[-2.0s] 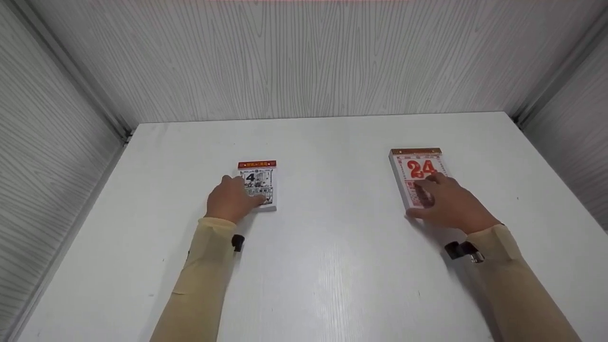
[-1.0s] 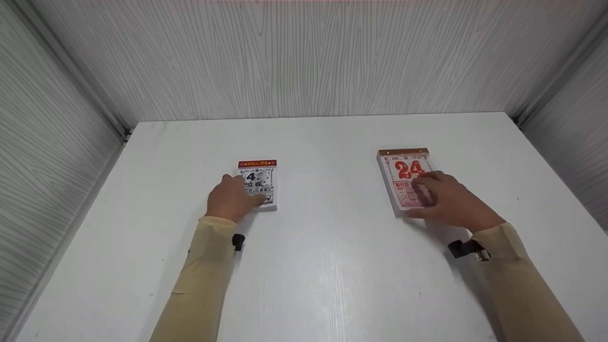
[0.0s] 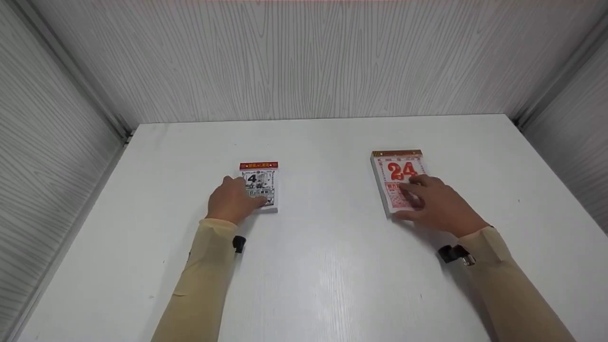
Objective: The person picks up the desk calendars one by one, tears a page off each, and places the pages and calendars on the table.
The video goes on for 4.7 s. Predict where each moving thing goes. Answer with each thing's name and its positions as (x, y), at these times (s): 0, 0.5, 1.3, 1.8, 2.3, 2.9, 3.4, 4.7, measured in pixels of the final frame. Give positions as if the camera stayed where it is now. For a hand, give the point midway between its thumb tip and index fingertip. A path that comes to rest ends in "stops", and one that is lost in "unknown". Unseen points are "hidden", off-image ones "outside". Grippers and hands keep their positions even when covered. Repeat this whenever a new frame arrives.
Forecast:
large red-print tear-off calendar: (404, 181) (400, 181) (395, 179) (387, 178) stops
left hand: (251, 188) (251, 189) (251, 189) (251, 189) (240, 182) (237, 187) (240, 188) (248, 171)
right hand: (393, 198) (389, 196) (375, 194) (368, 193) (366, 189) stops

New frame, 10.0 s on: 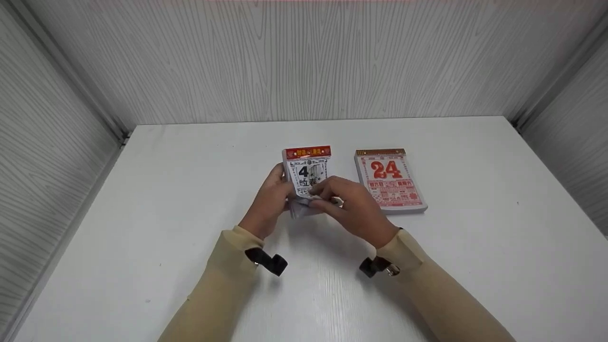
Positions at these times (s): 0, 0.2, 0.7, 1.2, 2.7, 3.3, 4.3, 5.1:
calendar page with black 4: (310, 180) (310, 179) (312, 177) (314, 180) (317, 176) (319, 179) stops
right hand: (312, 200) (313, 197) (314, 193) (307, 189) (311, 181) (315, 178) stops

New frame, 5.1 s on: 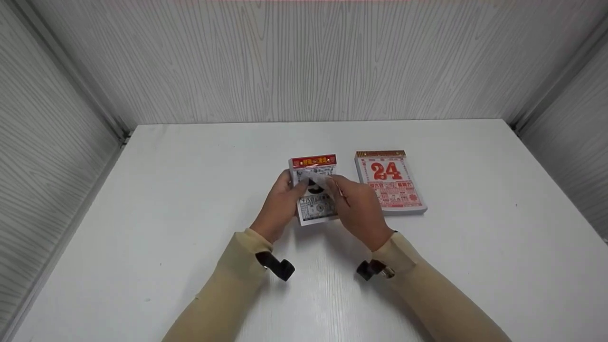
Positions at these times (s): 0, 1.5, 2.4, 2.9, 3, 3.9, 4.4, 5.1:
calendar page with black 4: (323, 182) (321, 182) (325, 179) (325, 178) (325, 177) (332, 173) stops
right hand: (320, 177) (317, 180) (320, 177) (322, 176) (322, 177) (327, 171) (328, 172) (334, 169)

